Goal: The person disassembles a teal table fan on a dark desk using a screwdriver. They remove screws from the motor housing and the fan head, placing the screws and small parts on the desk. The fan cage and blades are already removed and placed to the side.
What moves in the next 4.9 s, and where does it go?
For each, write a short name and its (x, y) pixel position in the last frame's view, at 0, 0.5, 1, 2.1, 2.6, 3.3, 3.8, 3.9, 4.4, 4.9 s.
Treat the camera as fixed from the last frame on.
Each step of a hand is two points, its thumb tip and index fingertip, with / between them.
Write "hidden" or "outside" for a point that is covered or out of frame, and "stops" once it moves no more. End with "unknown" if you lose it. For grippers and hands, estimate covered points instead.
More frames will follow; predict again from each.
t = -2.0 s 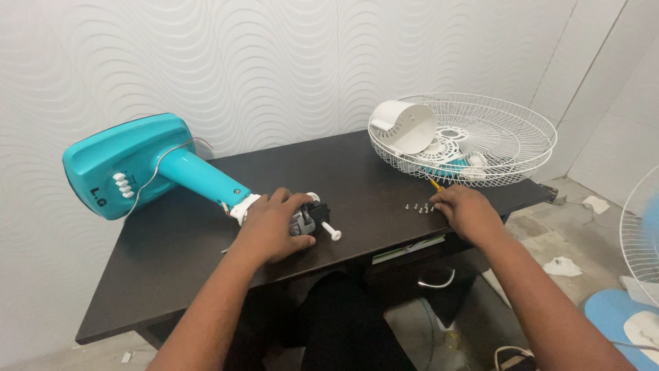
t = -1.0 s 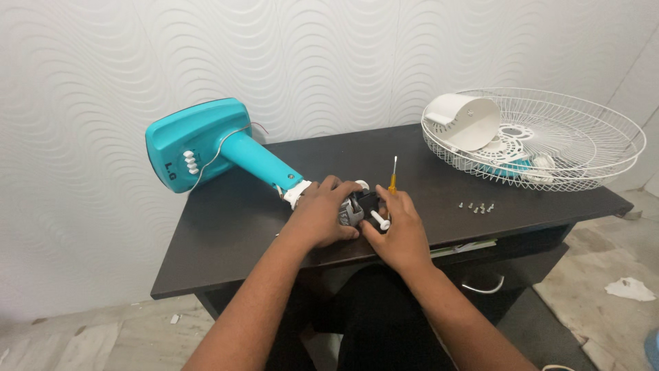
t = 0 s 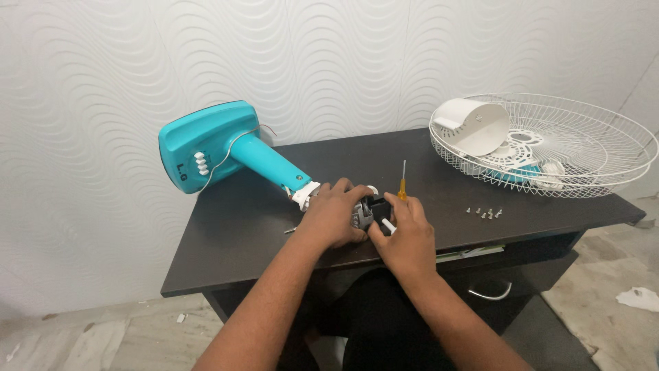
grey metal fan motor: (358, 212) (359, 210) (359, 210) (345, 213) (345, 213) (345, 213) (345, 213) (345, 213) (350, 217) (356, 216)
yellow-handled screwdriver: (403, 185) (441, 187) (455, 162) (452, 201) (439, 197) (555, 201) (555, 204) (559, 203) (450, 214) (405, 205)
white oscillation pin with black cover: (386, 223) (416, 225) (434, 185) (418, 204) (430, 214) (441, 186) (449, 184) (442, 189) stops
small white plastic gear: hidden (406, 214) (431, 185) (420, 199) (427, 213) (529, 203) (523, 202) (524, 199) (513, 207) (513, 207)
left hand: (361, 240)/(370, 192) (363, 239)/(368, 191) (363, 239)/(368, 192) (422, 228)/(416, 214) (416, 229)/(418, 208) (426, 191)/(428, 191) (435, 192)/(431, 166) (442, 194)/(431, 162) (351, 225)/(351, 213) (334, 243)/(329, 234)
right hand: (374, 224)/(388, 195) (407, 232)/(423, 206) (429, 194)/(443, 171) (430, 212)/(436, 201) (422, 225)/(420, 221) (517, 213)/(533, 203) (512, 213)/(531, 201) (522, 207)/(532, 200) (416, 231)/(421, 227) (361, 224)/(393, 198)

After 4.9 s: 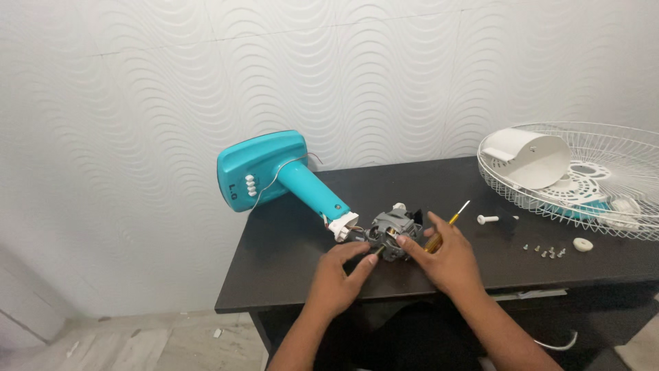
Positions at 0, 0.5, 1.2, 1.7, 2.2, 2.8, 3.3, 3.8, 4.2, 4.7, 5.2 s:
teal fan base and stand: (281, 175) (281, 175) (268, 174) (251, 186) (256, 188) (254, 179) (264, 183) (262, 190) (267, 193) (273, 192) (272, 191)
grey metal fan motor: (394, 232) (390, 212) (385, 207) (391, 197) (385, 193) stops
yellow-handled screwdriver: (448, 226) (413, 225) (409, 211) (440, 196) (372, 210) (380, 207) (388, 205) (405, 206) (418, 207) (433, 208) (416, 220)
white wing-knob bolt: (325, 220) (325, 220) (313, 221) (323, 223) (324, 223) (331, 222) (334, 225) (347, 225) (343, 219) stops
left hand: (372, 259)/(367, 249) (308, 210)/(291, 200) (303, 192)/(309, 191) (306, 190)/(303, 189) (308, 199)/(308, 192) (307, 191)/(306, 183) (310, 194)/(314, 192) (312, 204)/(321, 195) (320, 204)/(315, 199) stops
right hand: (400, 241)/(434, 216) (379, 255)/(398, 223) (401, 230)/(407, 228) (409, 212)/(426, 191) (341, 240)/(361, 210) (354, 219)/(362, 202) (352, 224)/(367, 208) (383, 199)/(379, 212) (399, 195)/(400, 189) (402, 225)/(437, 199) (395, 226)/(423, 204)

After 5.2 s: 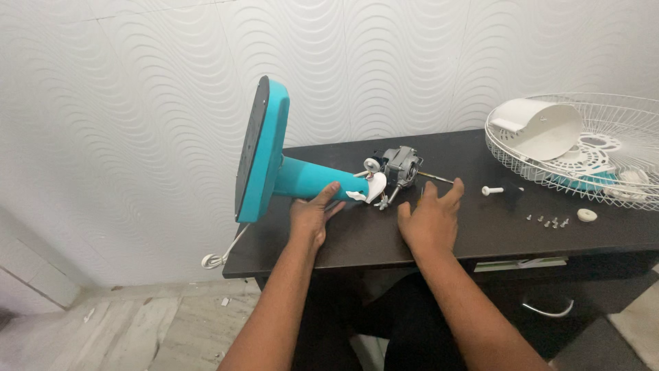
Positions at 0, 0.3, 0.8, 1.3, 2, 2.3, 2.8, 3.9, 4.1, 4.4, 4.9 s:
teal fan base and stand: (285, 170) (284, 170) (300, 164) (305, 164) (304, 162) (302, 163) (293, 162) stops
yellow-handled screwdriver: (429, 198) (418, 205) stops
left hand: (337, 185)/(323, 181) (339, 187)/(325, 181) (349, 190)/(333, 179) (352, 190)/(335, 182) (351, 188)/(333, 182) (350, 188)/(334, 184) (344, 184)/(335, 181) (348, 189)/(339, 184) (348, 188)/(336, 183) (345, 187)/(343, 184) (346, 189)/(343, 186)
right hand: (406, 205)/(435, 184) (378, 186)/(365, 211) (368, 192)/(364, 207) (365, 191)/(362, 205) (382, 182)/(365, 215) (368, 188)/(365, 208) (378, 191)/(372, 196) (363, 196)/(372, 201) (371, 201)/(366, 192) (365, 197)/(372, 204) (368, 191)/(372, 209)

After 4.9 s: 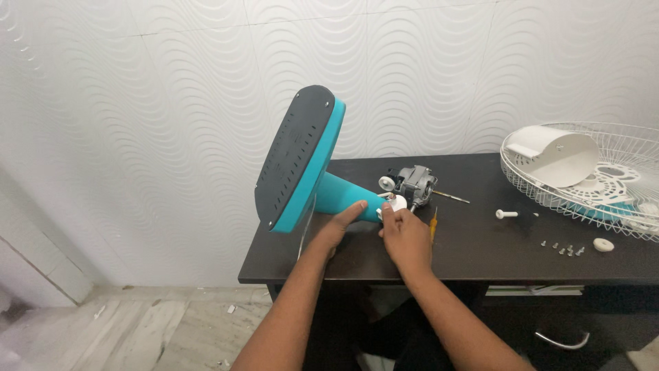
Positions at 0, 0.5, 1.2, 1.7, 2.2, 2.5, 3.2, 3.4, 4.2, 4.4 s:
right hand: (384, 208)/(386, 226) (377, 222)/(390, 204) (380, 208)/(388, 212) (388, 221)/(380, 202) (374, 216)/(384, 209) (388, 219)/(373, 210) (394, 219)/(381, 213) (378, 218)/(392, 217) (382, 219)/(386, 212) (396, 213)/(396, 204)

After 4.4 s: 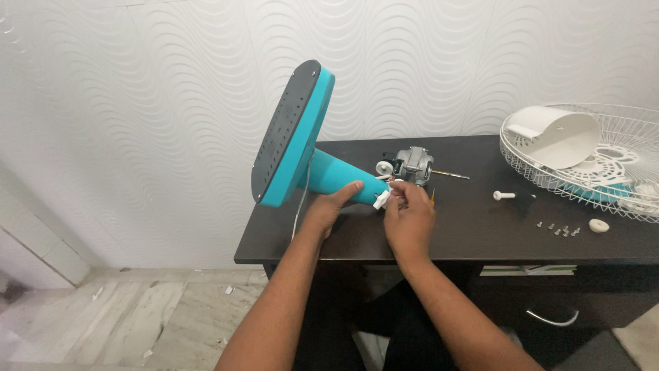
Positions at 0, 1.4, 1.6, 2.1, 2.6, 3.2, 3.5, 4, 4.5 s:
yellow-handled screwdriver: (432, 199) (432, 199) (430, 212) (432, 204) (397, 200) (397, 200) (398, 202) stops
white wing-knob bolt: (382, 200) (458, 201) stops
left hand: (357, 185)/(352, 179) (353, 183)/(347, 178) (352, 181)/(342, 176) (350, 181)/(340, 177) (349, 180)/(340, 175) (351, 179)/(339, 176) (351, 180)/(340, 175) (352, 182)/(347, 177) (351, 183)/(348, 179)
right hand: (393, 195)/(393, 186) (446, 196)/(464, 191) (432, 193)/(442, 198) (446, 209)/(442, 224) (398, 198)/(401, 212) (396, 201)/(395, 198) (397, 200)/(394, 200) (398, 199)/(397, 199) (395, 202)/(392, 204)

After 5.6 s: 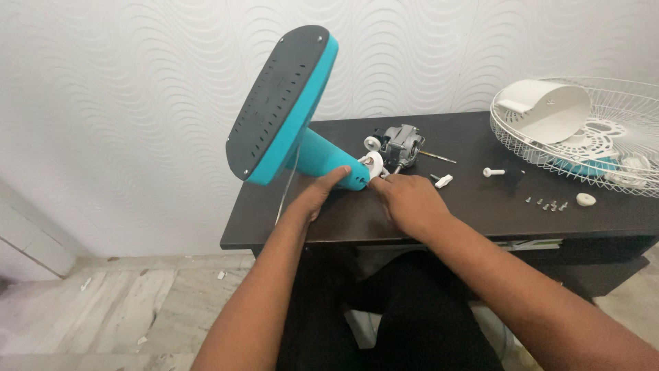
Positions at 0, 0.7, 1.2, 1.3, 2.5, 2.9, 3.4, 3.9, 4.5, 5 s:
teal fan base and stand: (295, 131) (287, 136) (281, 140) (281, 140) (286, 139) (287, 139) (290, 143) (284, 136) stops
yellow-handled screwdriver: (376, 185) (379, 190) (381, 184) (382, 184) (382, 184) (384, 184) stops
left hand: (348, 168)/(337, 162) (340, 165)/(338, 161) (336, 162)/(330, 158) (336, 163)/(330, 157) (340, 165)/(340, 162) (340, 164)/(339, 162) (348, 175)/(348, 171) (343, 169)/(341, 165) stops
right hand: (379, 194)/(374, 184) (366, 187)/(374, 177) (373, 184)/(380, 183) (377, 181)/(382, 182) (375, 184)/(375, 174) (375, 185)/(373, 176) (381, 179)/(380, 187) (386, 179)/(383, 184) (382, 180)/(380, 182) (378, 183)/(378, 177)

